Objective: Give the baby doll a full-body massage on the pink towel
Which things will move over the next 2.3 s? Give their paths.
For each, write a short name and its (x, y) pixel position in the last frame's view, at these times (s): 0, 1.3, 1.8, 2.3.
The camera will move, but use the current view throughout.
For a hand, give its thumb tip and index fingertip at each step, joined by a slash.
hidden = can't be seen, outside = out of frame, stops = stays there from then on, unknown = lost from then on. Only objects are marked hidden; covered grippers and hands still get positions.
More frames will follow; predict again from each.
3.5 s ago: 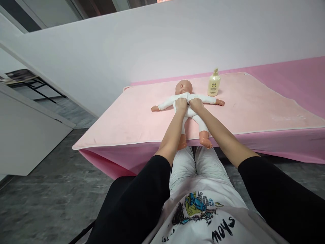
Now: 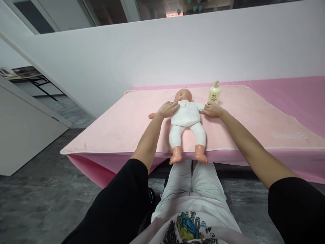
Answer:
left hand: (175, 110)/(180, 107) (165, 118)/(164, 117) (157, 118)/(159, 118) (156, 117)/(158, 118)

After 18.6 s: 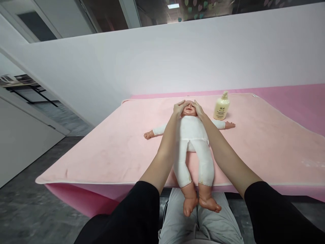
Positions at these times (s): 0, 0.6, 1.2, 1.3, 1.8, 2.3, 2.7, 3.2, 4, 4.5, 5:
left hand: (189, 102)/(186, 101) (187, 103)/(184, 101) (184, 105)/(184, 102) (183, 104)/(183, 103) (187, 106)/(183, 103) (183, 103)/(184, 103) (185, 106)/(183, 103) (184, 109)/(181, 108) (184, 114)/(182, 107) (186, 116)/(182, 107) (184, 114)/(182, 108)
right hand: (191, 104)/(193, 100) (192, 104)/(190, 101) (193, 105)/(191, 102) (193, 105)/(191, 101) (188, 107)/(190, 103) (191, 106)/(191, 102) (193, 104)/(191, 102) (192, 109)/(192, 106) (189, 114)/(193, 105) (187, 116)/(193, 106) (191, 113)/(193, 108)

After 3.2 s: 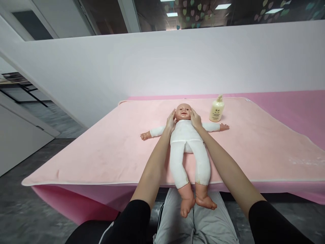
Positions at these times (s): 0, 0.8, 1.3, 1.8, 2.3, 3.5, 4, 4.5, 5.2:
left hand: (181, 110)/(179, 109) (182, 115)/(179, 108) (183, 116)/(179, 108) (181, 114)/(179, 109) (183, 117)/(178, 110) (178, 114)/(178, 110) (203, 97)/(209, 96) (208, 94)/(215, 96) (208, 94)/(216, 95)
right hand: (189, 110)/(189, 107) (186, 115)/(190, 107) (185, 116)/(190, 107) (188, 113)/(190, 109) (185, 116)/(190, 109) (190, 111)/(190, 108) (223, 99)/(224, 94) (217, 104)/(216, 93) (216, 102)/(214, 92)

